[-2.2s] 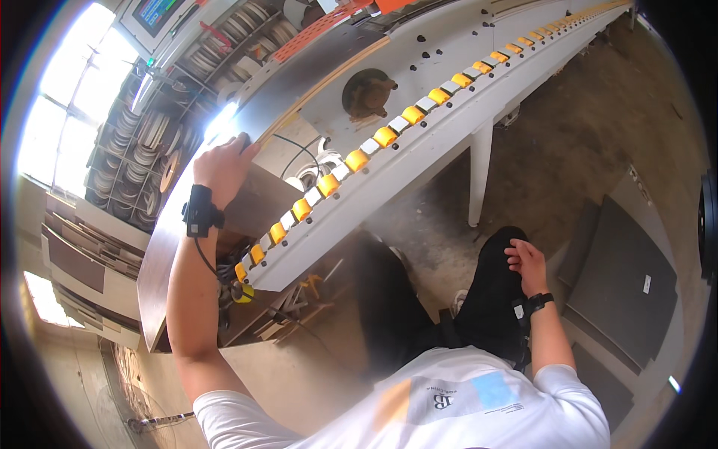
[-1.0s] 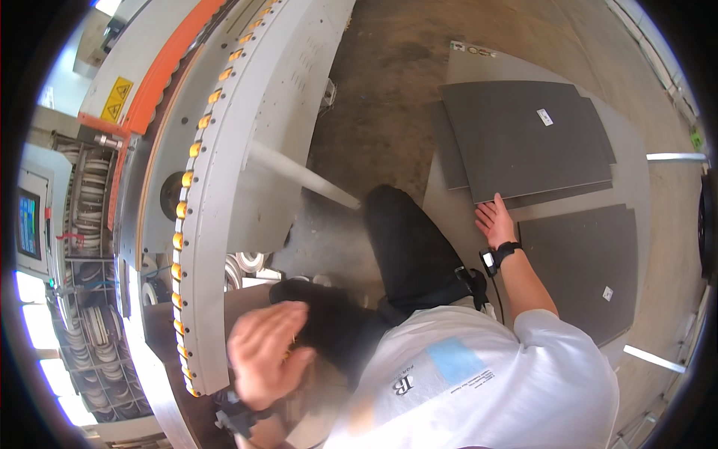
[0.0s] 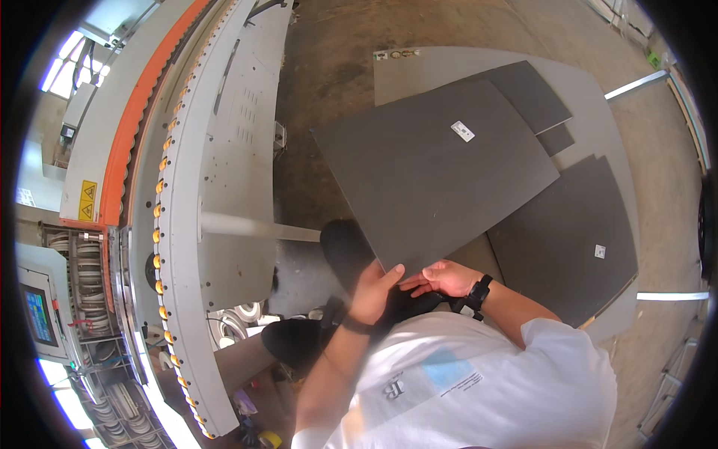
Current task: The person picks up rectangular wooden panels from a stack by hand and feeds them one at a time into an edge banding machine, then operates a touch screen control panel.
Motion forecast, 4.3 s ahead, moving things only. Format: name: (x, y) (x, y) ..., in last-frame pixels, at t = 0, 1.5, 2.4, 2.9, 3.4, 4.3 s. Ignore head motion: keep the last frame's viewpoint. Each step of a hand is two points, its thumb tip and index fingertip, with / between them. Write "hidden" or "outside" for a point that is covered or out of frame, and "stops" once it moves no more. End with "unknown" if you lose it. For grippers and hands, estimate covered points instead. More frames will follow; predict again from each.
large dark gray wooden panel: (438, 171) (174, 417) (156, 392) (159, 373) (147, 348) (107, 163)
long dark gray wooden panel: (525, 97) (525, 97) (525, 97) (525, 97) (525, 97) (455, 128)
left hand: (398, 271)/(400, 253) outside (263, 437)/(241, 447) (263, 428)/(240, 433) (251, 388)/(218, 387) (346, 329)/(333, 310)
right hand: (427, 261)/(408, 268) (212, 274)/(210, 278) (230, 355)/(177, 321) (223, 355)/(175, 303) (214, 272)/(186, 232) (411, 184)/(410, 194)

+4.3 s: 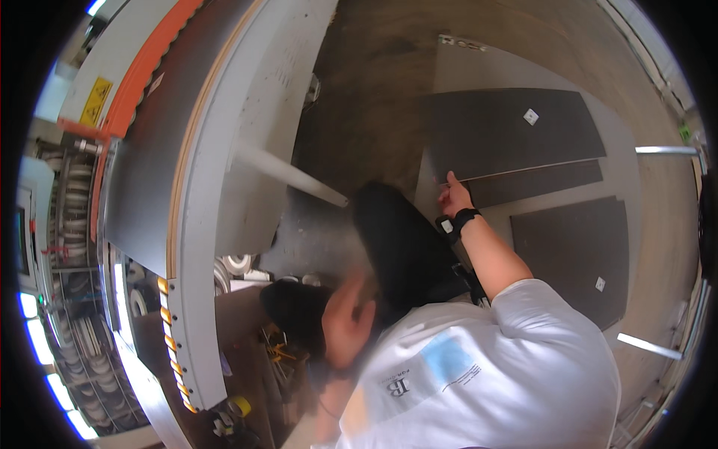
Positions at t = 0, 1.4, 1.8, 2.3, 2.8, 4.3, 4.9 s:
long dark gray wooden panel: (510, 130) (345, 220) (209, 335) (161, 339) (130, 352) (118, 262) (188, 41)
wide dark gray wooden panel: (536, 182) (536, 182) (536, 182) (536, 182) (536, 182) (536, 182) (515, 143)
left hand: (369, 303)/(361, 280) (296, 412)/(298, 404) outside/(224, 439) (215, 435)/(198, 429) (177, 373)/(155, 362) (149, 286)/(127, 266) (381, 256)/(384, 239)
right hand: (449, 170)/(443, 180) (536, 178)/(515, 167) (412, 148)/(381, 151) (198, 299)/(214, 294) (203, 243)/(225, 249) (393, 177)/(394, 175) (462, 196)/(476, 170)

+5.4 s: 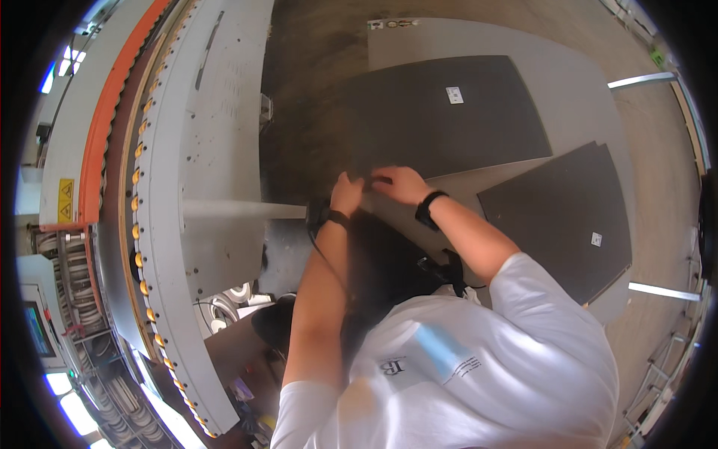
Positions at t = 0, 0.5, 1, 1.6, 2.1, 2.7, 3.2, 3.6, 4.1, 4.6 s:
wide dark gray wooden panel: (443, 118) (445, 116) (374, 155) (175, 421) (178, 434) (174, 432) (167, 402) (166, 387) (163, 381) (147, 417)
left hand: (360, 177)/(347, 175) (366, 185)/(368, 180) (321, 248)/(319, 230) (280, 440)/(270, 420) outside (271, 435)/(251, 448) (264, 422)/(241, 429) (262, 420)/(245, 424) (260, 418)/(246, 418) (247, 375)/(226, 372)
right hand: (378, 185)/(377, 175) (468, 181)/(457, 189) (485, 170)/(472, 173) (382, 186)/(352, 193) (174, 314)/(185, 317) (236, 370)/(178, 341) (223, 370)/(168, 328) (222, 369)/(165, 324) (217, 357)/(160, 311) (188, 256)/(154, 209)

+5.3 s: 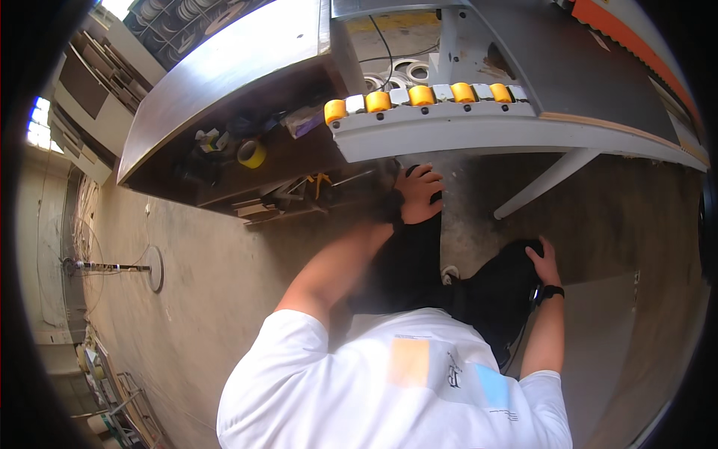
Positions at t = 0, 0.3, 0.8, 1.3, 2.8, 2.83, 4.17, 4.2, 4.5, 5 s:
translucent gray water bottle: (196, 172) (196, 172) (196, 172) (198, 170) (469, 305) (476, 304) (546, 300) (546, 302) (556, 321) (625, 372)
black round bottle lid: hidden hidden hidden hidden (495, 275) (498, 276) (518, 283) (519, 285) (526, 299) (574, 290)
left hand: (439, 204)/(440, 187) (439, 192)/(438, 175) (331, 199)/(331, 191) (206, 179)/(197, 177) (474, 299)/(477, 243) (478, 301)/(483, 247) (483, 307)/(501, 246) (483, 308)/(501, 246) (479, 318)/(503, 251) (478, 332)/(521, 254)
right hand: (528, 249)/(540, 238) (530, 244)/(540, 238) (534, 242)/(547, 235) (537, 244)/(551, 236) (462, 282)/(491, 245) (468, 283)/(496, 249) (502, 304)/(543, 275) (502, 306)/(544, 278) (503, 323)/(555, 294) (571, 323)/(597, 270)

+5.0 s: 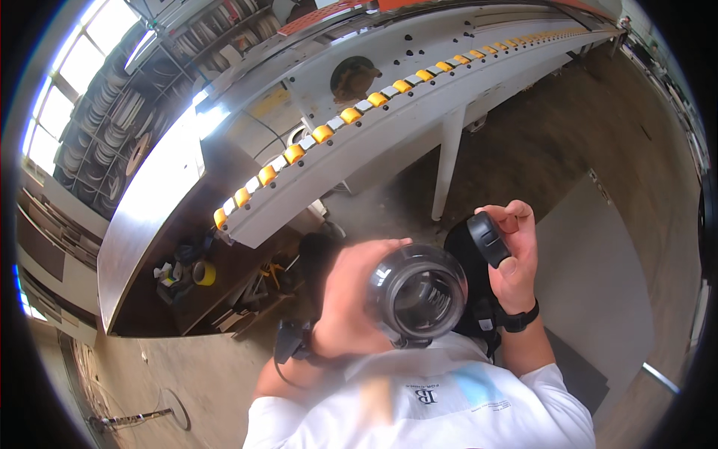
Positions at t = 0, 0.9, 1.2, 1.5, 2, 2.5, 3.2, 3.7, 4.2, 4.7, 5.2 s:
translucent gray water bottle: (415, 294) outside hidden hidden hidden hidden hidden hidden (473, 320) (443, 275) (434, 278)
black round bottle lid: (488, 239) (480, 243) hidden hidden hidden hidden hidden hidden (511, 254) (476, 271) (457, 277)
left hand: (417, 327)/(397, 244) (428, 296)/(325, 312) (472, 321)/(277, 446) unknown
right hand: (499, 269)/(506, 206) (491, 262)/(493, 222) (489, 258)/(491, 220) (491, 263)/(495, 223) (493, 265)/(500, 227) (498, 267)/(503, 228) (498, 268)/(503, 228) (500, 267)/(508, 228) (523, 269)/(522, 222) (470, 297)/(478, 253) (446, 292)/(459, 262)

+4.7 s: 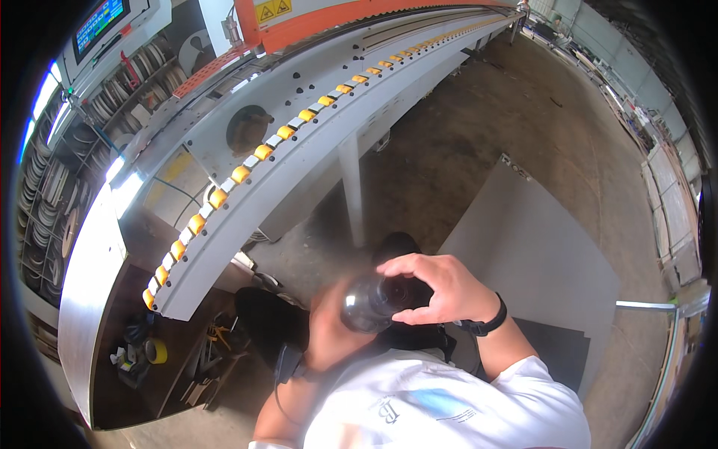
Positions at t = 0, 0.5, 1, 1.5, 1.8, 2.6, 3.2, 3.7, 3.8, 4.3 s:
translucent gray water bottle: (365, 305) (356, 310) (346, 323) (240, 372) (173, 381) (143, 372) (140, 378) stops
black round bottle lid: (397, 292) (381, 301) (371, 314) (252, 348) (171, 373) (139, 364) hidden hidden hidden hidden
left hand: (382, 325)/(362, 281) (380, 319)/(366, 289) (376, 341)/(352, 293) (286, 372)/(229, 347) (192, 370)/(170, 374) (152, 369)/(148, 375) (204, 261)/(193, 257) (203, 258)/(191, 255) (203, 259)/(191, 254) (216, 292)/(200, 289)
right hand: (399, 317)/(393, 274) (376, 318)/(380, 287) (358, 336)/(361, 295) (334, 336)/(324, 279) (397, 282)/(392, 250) (400, 284)/(400, 245) stops

